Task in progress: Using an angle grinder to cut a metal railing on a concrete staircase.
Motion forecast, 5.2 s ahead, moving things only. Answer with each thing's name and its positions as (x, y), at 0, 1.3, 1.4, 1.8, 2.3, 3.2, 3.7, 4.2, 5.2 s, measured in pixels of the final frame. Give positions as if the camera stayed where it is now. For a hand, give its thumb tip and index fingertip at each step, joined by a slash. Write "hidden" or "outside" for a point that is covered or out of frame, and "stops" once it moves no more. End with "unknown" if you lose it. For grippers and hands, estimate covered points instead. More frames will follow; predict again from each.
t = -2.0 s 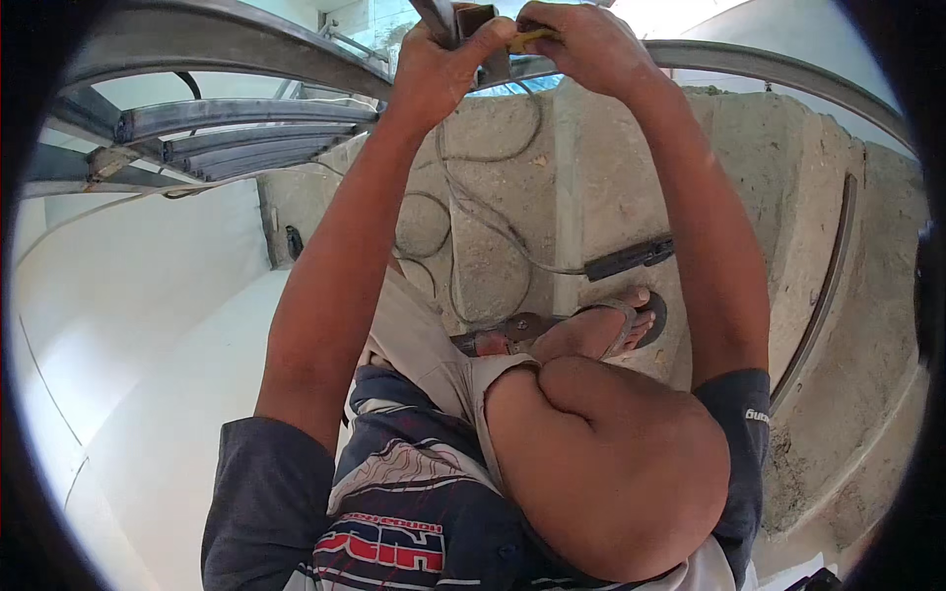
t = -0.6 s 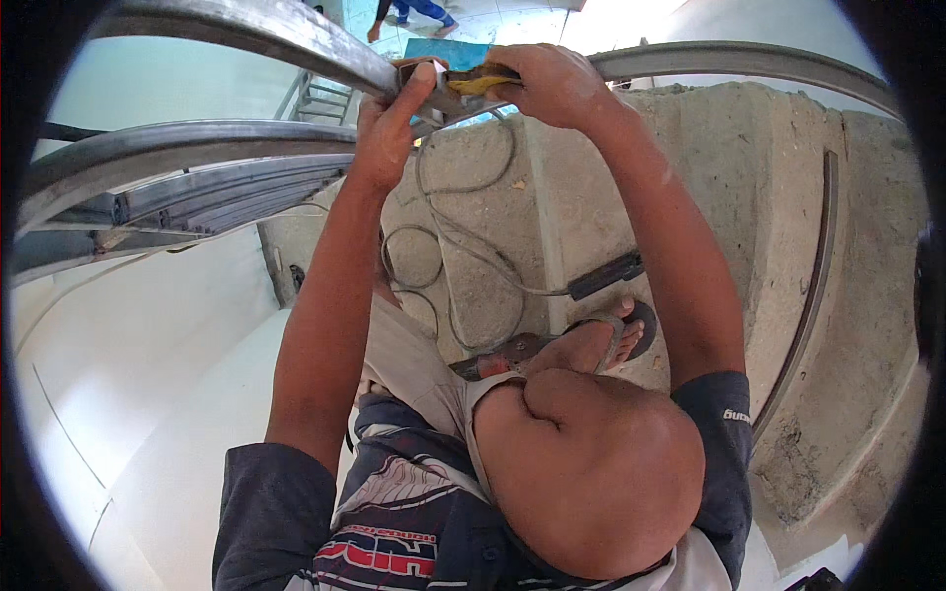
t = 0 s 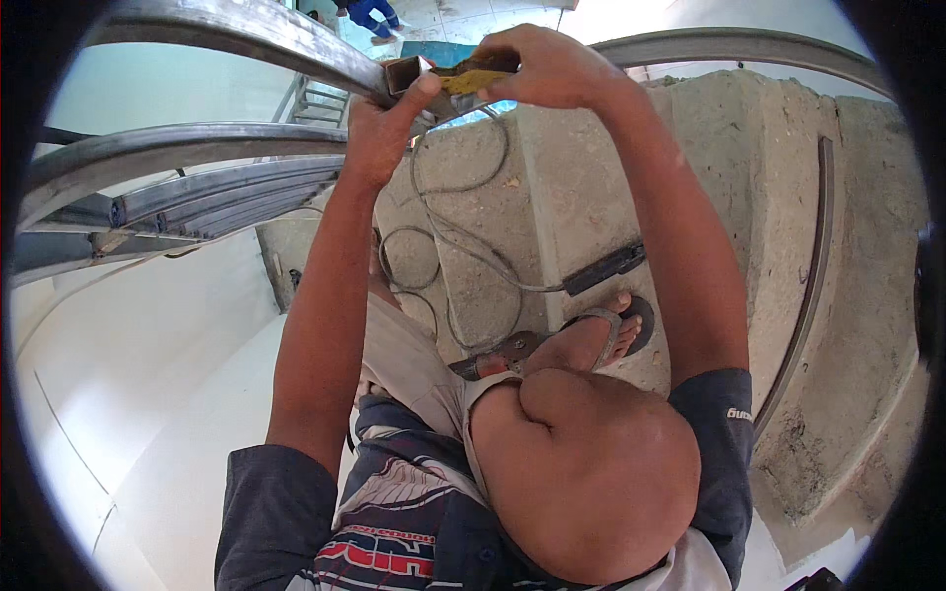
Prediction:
short square metal tube: (415, 83) (461, 175) (466, 179) (466, 131) (501, 133) (487, 154) (488, 121) (477, 137) (470, 112)
yellow welding magnet: (476, 74) (522, 139) (529, 141) (540, 132) (565, 138) (525, 131) (545, 153) (556, 139) (528, 163)
left hand: (433, 77)/(431, 67) (485, 164)/(475, 103) (496, 159)/(485, 109) (512, 172)/(494, 125) (435, 97)/(463, 87) (466, 68)/(482, 89) (465, 47)/(489, 63) (504, 65)/(503, 84) (515, 107)/(479, 110)
right hand: (486, 83)/(483, 55) (531, 100)/(504, 114) (537, 107)/(510, 124) (563, 94)/(518, 130) (568, 144)/(549, 93) (519, 99)/(533, 113) (557, 104)/(537, 115) (552, 135)/(564, 99) (505, 152)/(529, 136)

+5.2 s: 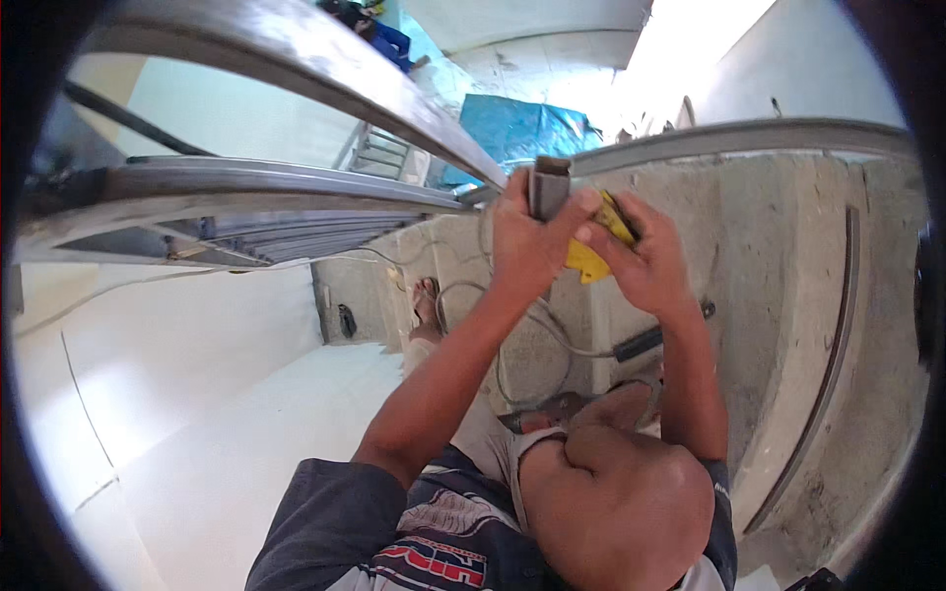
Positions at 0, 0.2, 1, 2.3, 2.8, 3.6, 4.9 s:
short square metal tube: (548, 192) (543, 192) (527, 174) (506, 165) (500, 166) stops
yellow welding magnet: (596, 244) (588, 241) (583, 217) (545, 160) (536, 165) stops
left hand: (588, 192)/(556, 190) (590, 195)/(553, 192) (571, 172)/(542, 173) (506, 146)/(505, 149) (514, 151)/(510, 150) (520, 186)/(500, 168) (524, 189)/(504, 170)
right hand: (578, 234)/(597, 218) (572, 234)/(587, 214) (566, 200)/(584, 181) (556, 161)/(554, 141) (545, 173)/(542, 148) (572, 164)/(565, 155) (565, 166)/(563, 150)

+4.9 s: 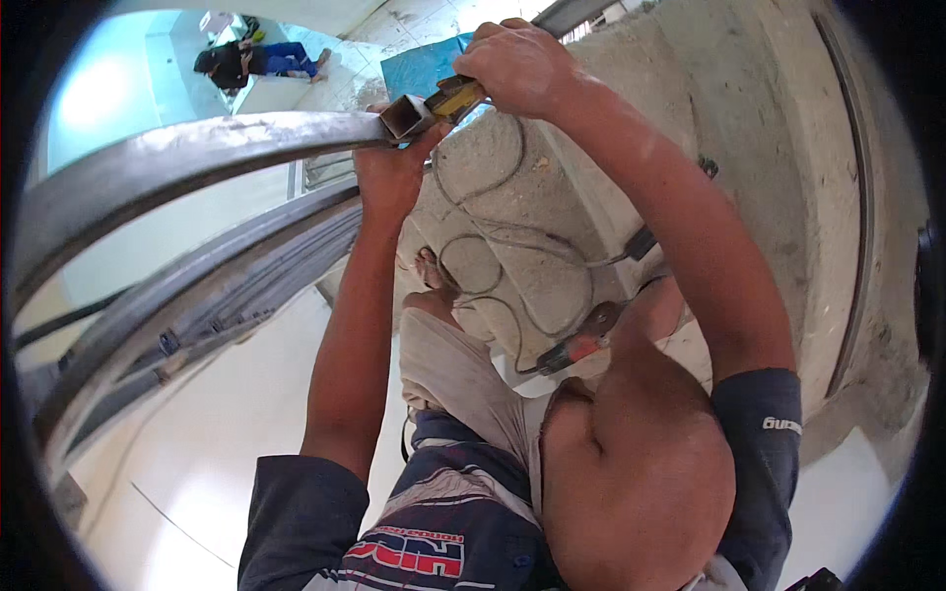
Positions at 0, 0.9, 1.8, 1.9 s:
short square metal tube: (406, 118) (433, 112) (403, 112) (403, 111)
left hand: (449, 129)/(420, 121) (453, 127)/(431, 104) stops
right hand: (483, 84)/(472, 70) outside (380, 17)/(392, 23) (379, 17)/(392, 25)

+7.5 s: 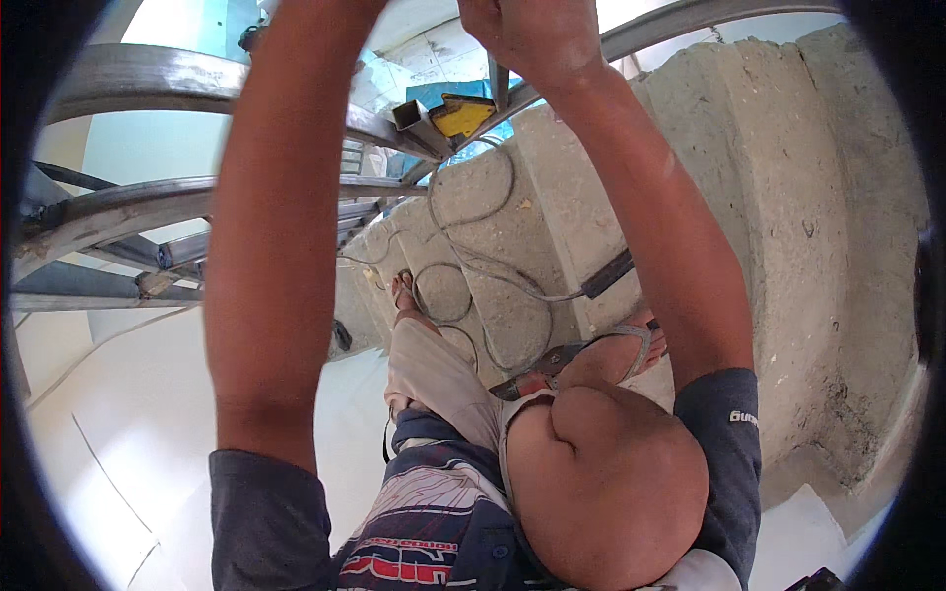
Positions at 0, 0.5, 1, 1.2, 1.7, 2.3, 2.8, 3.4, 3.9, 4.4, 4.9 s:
long square metal tube: (498, 77) (496, 83) (503, 87) (504, 85) (499, 96) outside outside outside outside outside outside
left hand: outside (462, 129)/(440, 101) (465, 120)/(442, 111) (471, 124)/(443, 115) (492, 127)/(449, 117) (502, 104)/(478, 89) (491, 113)/(463, 81) (485, 110)/(466, 87) (501, 121)/(481, 111) (507, 120)/(485, 111) (507, 116)/(483, 109)
right hand: outside outside outside outside outside outside (392, 21)/outside (418, 42)/outside (474, 70)/outside stops

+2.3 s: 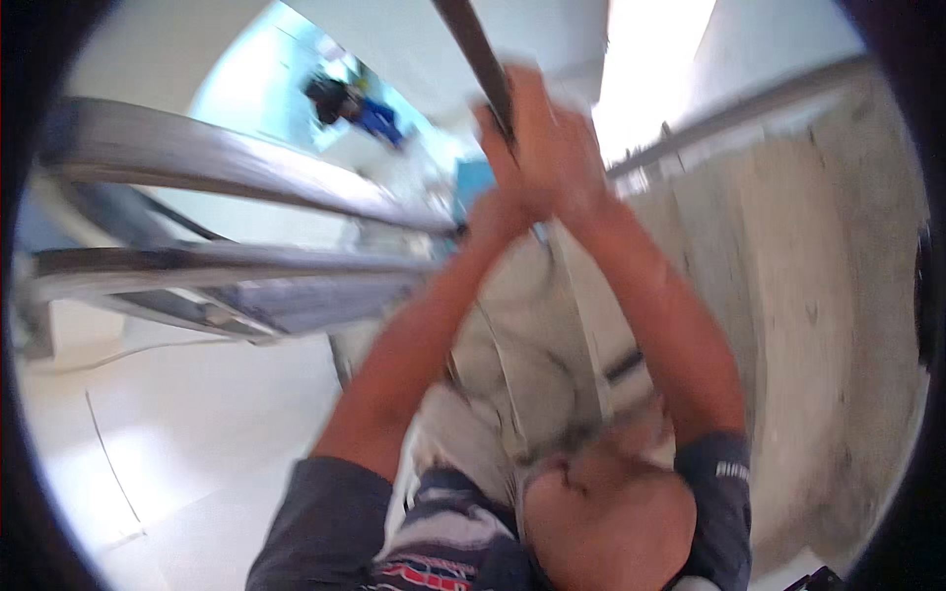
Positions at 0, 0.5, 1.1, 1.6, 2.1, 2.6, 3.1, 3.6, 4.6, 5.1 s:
long square metal tube: (485, 66) (369, 8) (392, 8) (382, 29) (394, 4) (397, 6) (393, 4) (389, 11) (339, 37) (350, 21)
left hand: (555, 207)/(536, 189) (545, 213)/(523, 180) (540, 210)/(525, 186) (553, 223)/(537, 211) (558, 223)/(541, 212) (558, 219)/(538, 211) (556, 220)/(535, 208) (554, 219)/(529, 207) (540, 215)/(535, 184) (540, 208)/(521, 179)
right hand: (487, 123)/(508, 79) (473, 142)/(487, 100) (494, 167)/(508, 121) (535, 197)/(523, 123) (531, 195)/(522, 120) (530, 194)/(524, 125) (529, 195)/(525, 127) (527, 194)/(525, 126) (513, 199)/(516, 121) (499, 183)/(511, 135)

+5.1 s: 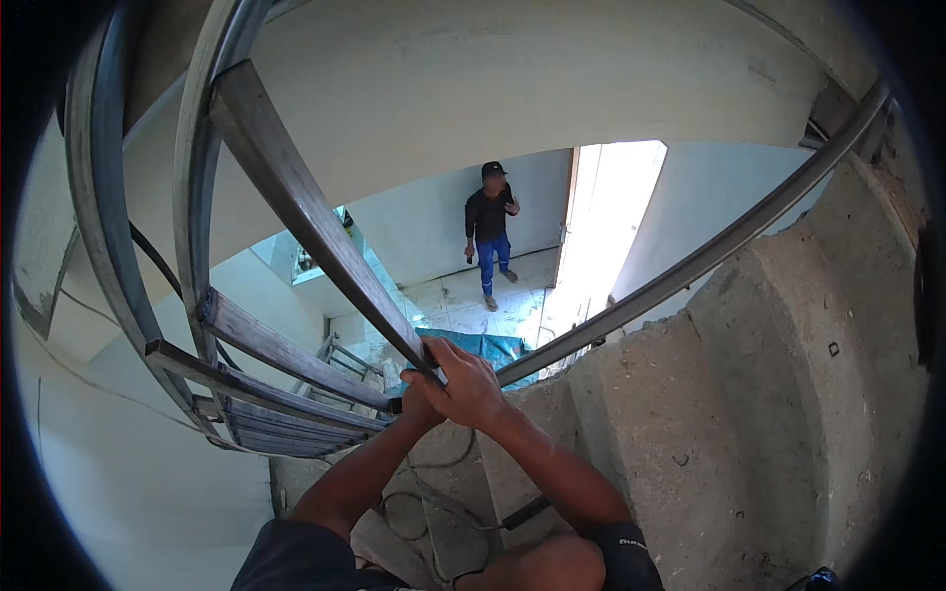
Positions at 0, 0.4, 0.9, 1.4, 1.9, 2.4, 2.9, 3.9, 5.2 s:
long square metal tube: (333, 244) (631, 297) (732, 587) outside outside outside outside outside outside
left hand: (456, 387)/(444, 362) (453, 403)/(444, 397) (458, 388)/(454, 389) (455, 386)/(449, 378) (441, 392)/(443, 376) (444, 387)/(445, 375) (442, 388)/(443, 375) (443, 402)/(445, 374) (447, 389)/(447, 379)
right hand: (406, 378)/(421, 344) (515, 359)/(514, 352) (735, 585)/(739, 551) outside outside outside outside outside outside/(620, 582)

